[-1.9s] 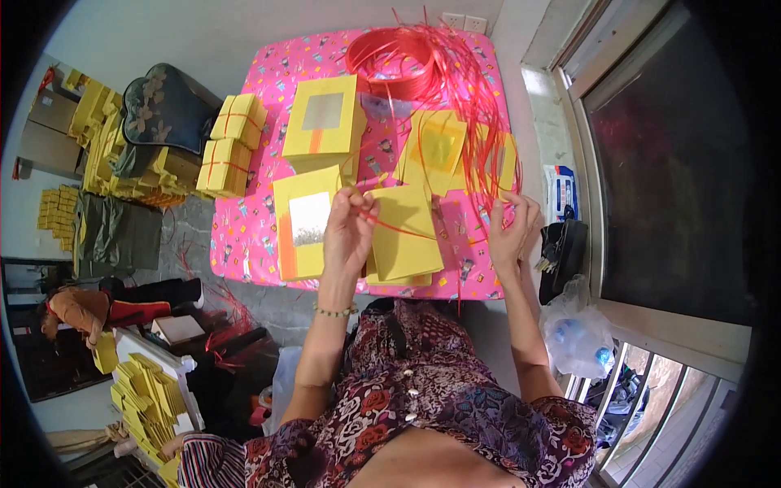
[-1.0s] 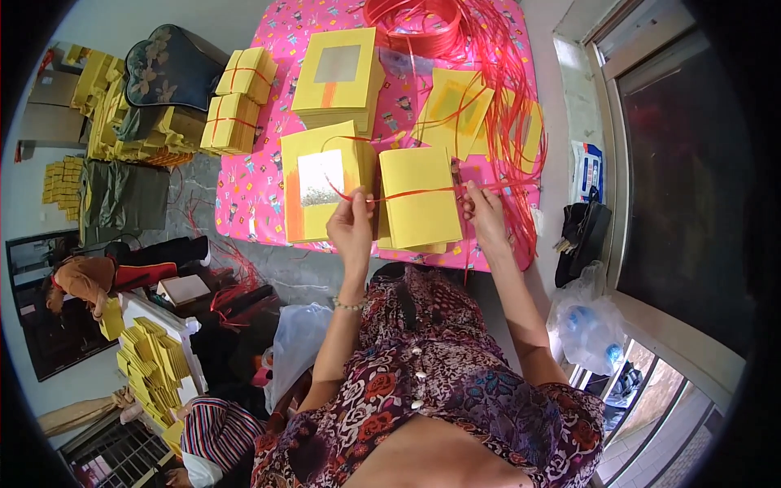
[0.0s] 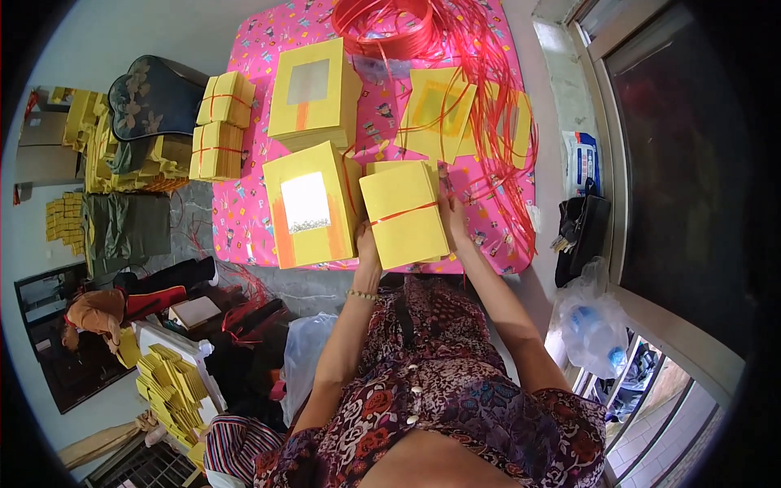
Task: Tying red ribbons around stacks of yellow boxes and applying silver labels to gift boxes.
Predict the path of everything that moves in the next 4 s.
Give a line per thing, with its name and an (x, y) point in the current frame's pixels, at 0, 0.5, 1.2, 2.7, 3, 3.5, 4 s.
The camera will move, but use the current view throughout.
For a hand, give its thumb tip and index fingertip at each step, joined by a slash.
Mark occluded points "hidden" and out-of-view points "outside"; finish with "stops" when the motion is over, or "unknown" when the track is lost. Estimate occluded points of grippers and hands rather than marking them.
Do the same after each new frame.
stack of folded yellow paper: (404, 216) (405, 216) (425, 213) (408, 202) (399, 188) (401, 198) (393, 198)
red ribbon strand: (404, 212) (404, 213) (425, 212) (438, 141) (433, 144) (419, 134) (399, 172)
left hand: (372, 213)/(379, 214) (378, 216)/(382, 216) (387, 211)/(396, 212) (361, 189)/(372, 178) (364, 189)/(372, 177) (383, 191)/(385, 185) (408, 192)/(406, 182)
right hand: (439, 192)/(435, 200) (439, 193)/(434, 200) (451, 189)/(439, 194) (426, 162)/(423, 170) (424, 158)/(419, 165) (419, 145)/(418, 150) (396, 193)/(401, 188)

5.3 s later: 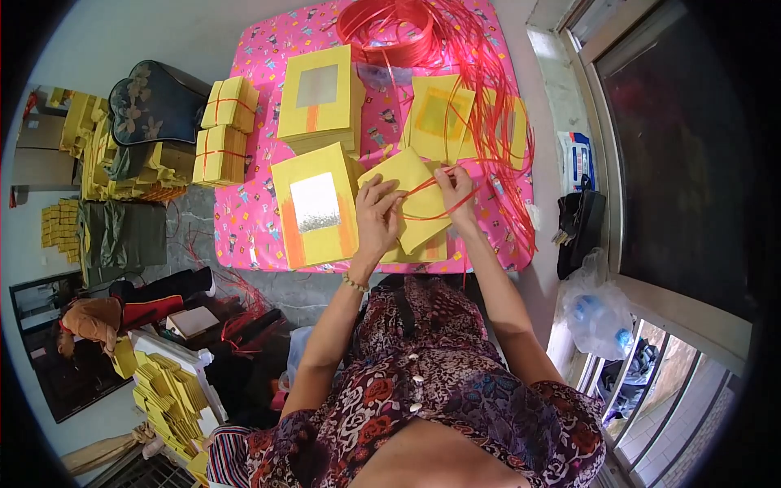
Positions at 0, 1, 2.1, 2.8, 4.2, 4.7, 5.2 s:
stack of folded yellow paper: (406, 200) (407, 202) (407, 204) (419, 186) (425, 195) stops
red ribbon strand: (417, 189) (407, 201) (397, 213) (420, 186) (427, 195) stops
left hand: (398, 201)/(404, 192) (391, 198)/(397, 193) (383, 153)/(384, 159) (361, 195)/(371, 191) (368, 183)/(378, 174) stops
right hand: (436, 168)/(440, 172) (433, 253)/(429, 254) (449, 232)/(448, 236) (481, 174)/(479, 177) (467, 167)/(463, 172) (468, 171)/(464, 174) (475, 168)/(471, 175)

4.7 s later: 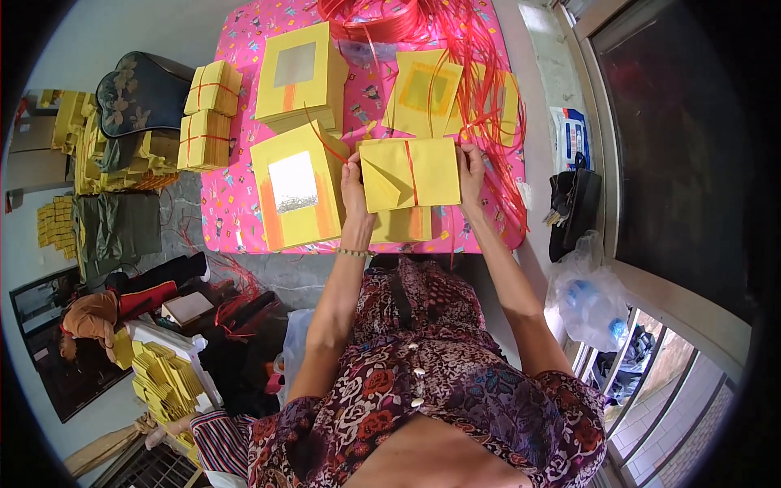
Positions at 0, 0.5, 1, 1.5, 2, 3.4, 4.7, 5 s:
red ribbon strand: (411, 173) (411, 171) (408, 164) (390, 156) (405, 169) (388, 175) (384, 169) (386, 168)
left hand: (351, 160)/(362, 151) (346, 162)/(358, 153) (356, 160)/(364, 154) (370, 166)/(377, 153) (371, 165)/(376, 163) (368, 174)/(366, 166) (352, 171)/(355, 172) (353, 169)/(355, 173)
right hand: (456, 147)/(451, 150) (462, 144)/(459, 151) (437, 156)/(435, 149) (385, 168)/(389, 163) (429, 173)/(436, 168) (378, 167)/(376, 163) (397, 162)/(416, 163) (404, 162)/(420, 162)

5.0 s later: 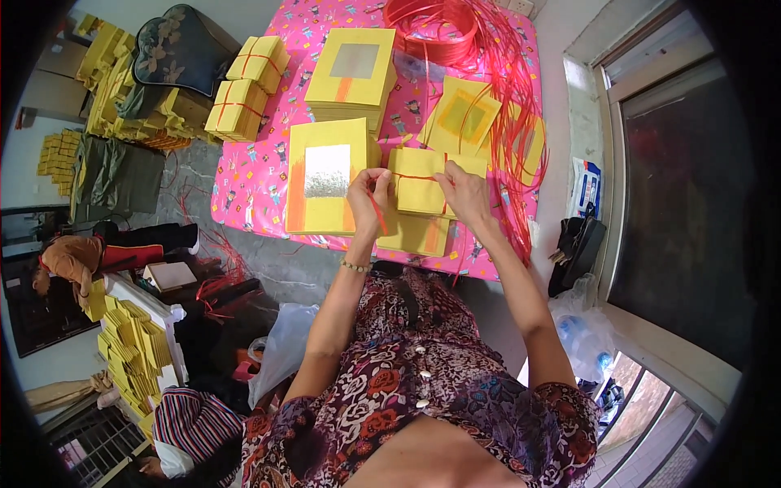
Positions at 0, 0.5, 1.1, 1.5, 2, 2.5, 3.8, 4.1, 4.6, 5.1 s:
left hand: (385, 172)/(385, 176) (393, 161)/(395, 165) (403, 176)/(405, 170) (409, 171)/(419, 172) (415, 164)/(417, 168) (425, 174)/(419, 172) (424, 170)/(426, 164) (421, 172)/(422, 165) (420, 176)/(421, 170) (403, 180)/(400, 182)
right hand: (436, 177)/(450, 180) (434, 178)/(448, 180) (439, 180)/(451, 182) (440, 182)/(452, 183) (440, 179)/(454, 181) (420, 165)/(433, 160) (432, 172)/(428, 164) (432, 170)/(432, 165) (438, 172)/(441, 169) (443, 172)/(449, 171)

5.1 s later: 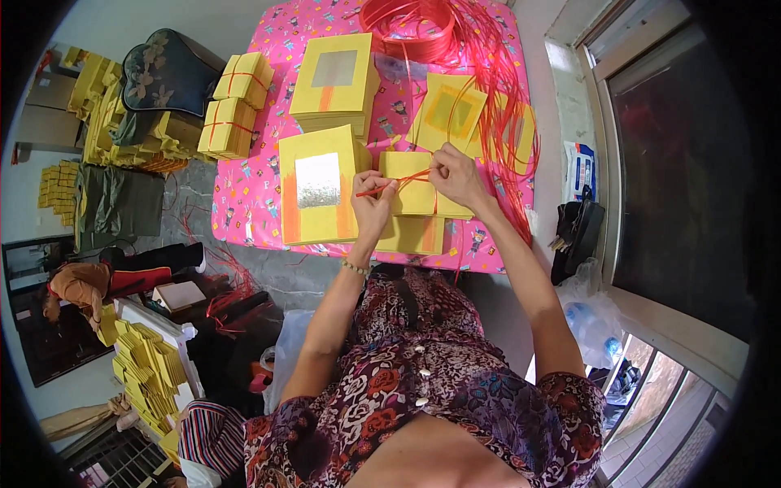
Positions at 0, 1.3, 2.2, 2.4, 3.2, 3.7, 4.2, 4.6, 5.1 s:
left hand: (395, 183)/(392, 185) (408, 210)/(371, 191) (392, 201)/(370, 187) (396, 204)/(370, 189) (396, 211)/(370, 204) (397, 214)/(378, 208) (397, 216)/(376, 203) (395, 215)/(374, 204) (392, 184)/(376, 179)
right hand: (434, 170)/(440, 169) (448, 207)/(467, 179) (441, 208)/(458, 181) (442, 211)/(459, 183) (445, 209)/(458, 185) (446, 210)/(459, 188) (454, 213)/(462, 199) (454, 211)/(460, 195) (445, 176)/(452, 168)

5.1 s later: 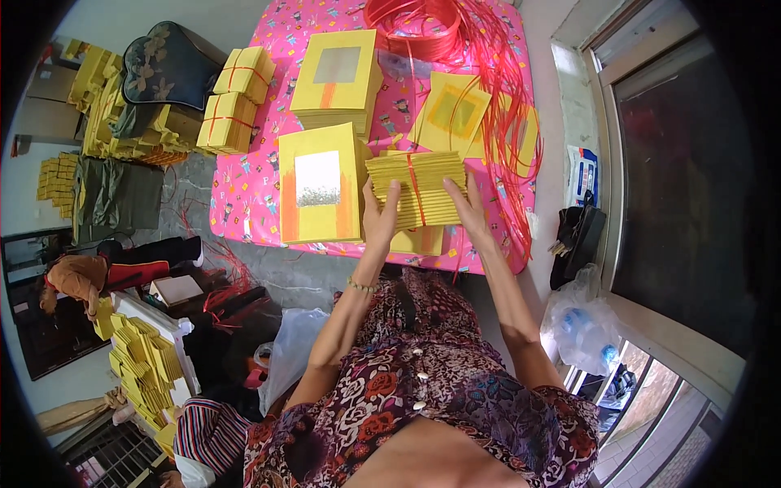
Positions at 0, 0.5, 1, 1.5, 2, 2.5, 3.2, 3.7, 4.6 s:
red ribbon strand: (415, 189) (420, 191) (425, 194) (420, 182) (425, 191) (425, 193) (425, 192) (426, 192) (430, 198)
left hand: (393, 182)/(377, 176) (380, 193)/(373, 181) (401, 192)/(384, 179) (399, 209)/(371, 178) (400, 197)/(371, 185) (408, 204)/(379, 184) (403, 200)/(378, 180) (391, 203)/(370, 187) (410, 216)/(385, 209)
right hand: (447, 176)/(455, 167) (452, 194)/(466, 171) (448, 194)/(456, 178) (442, 211)/(459, 179) (451, 211)/(472, 188) (451, 215)/(464, 197) (456, 192)/(452, 183) (476, 206)/(473, 187) (458, 190)/(458, 178)

